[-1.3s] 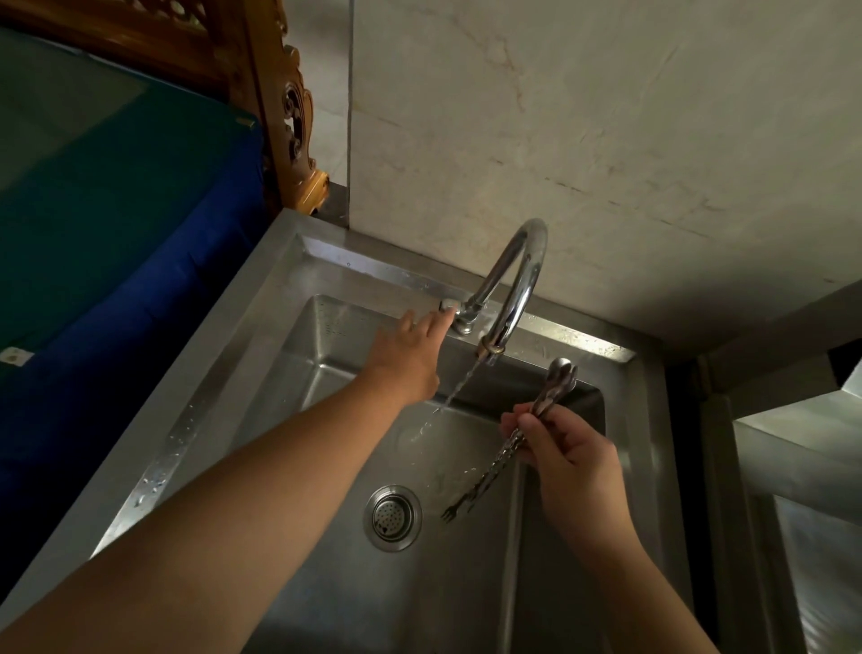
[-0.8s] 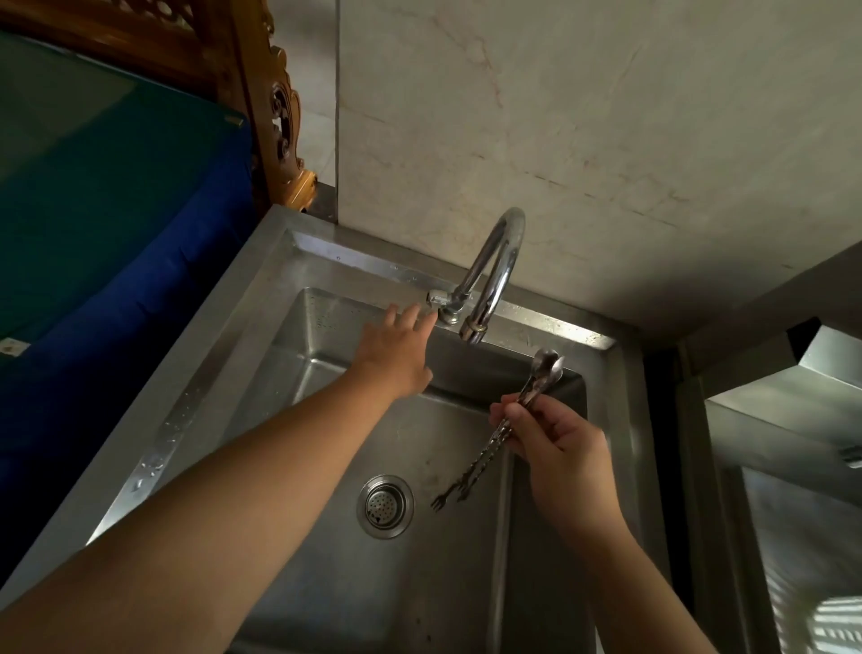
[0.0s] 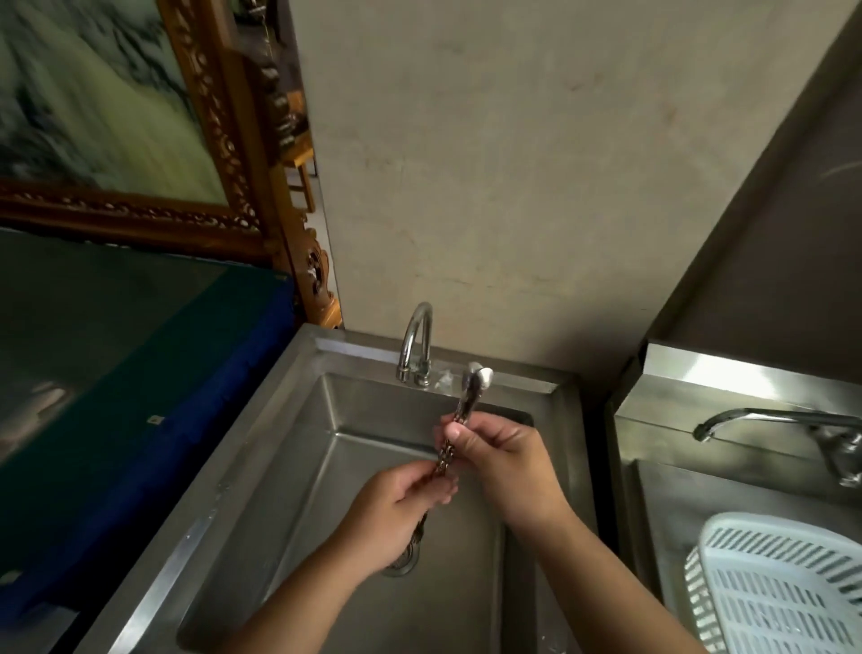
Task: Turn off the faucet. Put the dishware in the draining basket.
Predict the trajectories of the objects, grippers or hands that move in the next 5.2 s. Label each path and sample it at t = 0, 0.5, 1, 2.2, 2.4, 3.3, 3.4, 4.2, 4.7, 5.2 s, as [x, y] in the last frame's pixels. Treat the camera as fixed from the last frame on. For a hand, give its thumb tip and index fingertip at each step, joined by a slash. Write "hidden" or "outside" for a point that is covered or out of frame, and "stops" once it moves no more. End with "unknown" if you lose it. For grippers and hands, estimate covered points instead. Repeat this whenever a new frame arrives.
twisted metal bar spoon with fork end: [446, 454] [514, 505] outside outside outside outside stops
twisted metal bar spoon with fork end: [446, 454] [514, 503] outside outside outside outside outside outside outside outside
twisted metal bar spoon with fork end: [446, 454] [514, 503] outside outside outside outside outside outside outside outside
left hand: [447, 478]/[459, 484] [521, 536]/[531, 523] outside outside outside outside outside outside outside outside
right hand: [449, 429]/[440, 435] [524, 465]/[511, 462] outside outside outside outside outside outside outside outside

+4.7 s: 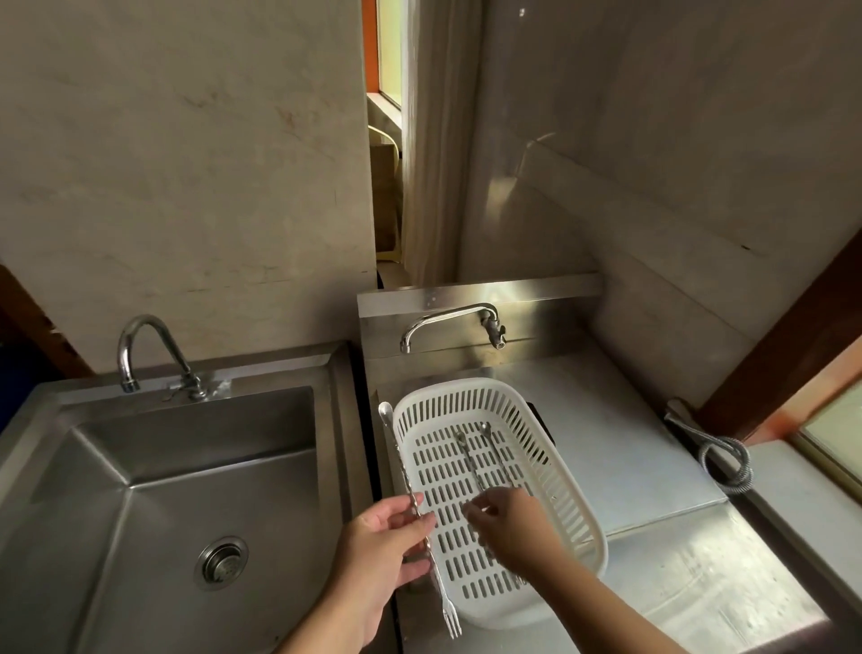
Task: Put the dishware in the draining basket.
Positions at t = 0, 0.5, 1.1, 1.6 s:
twisted metal bar spoon with fork end: [416, 516] [447, 508] [454, 511] [452, 520]
left hand: [433, 526]/[426, 506] [460, 519]/[453, 499] [431, 522]/[419, 504] [483, 607]/[432, 515]
right hand: [465, 512]/[465, 522] [461, 546]/[458, 549] [471, 532]/[470, 544] [466, 542]/[466, 549]

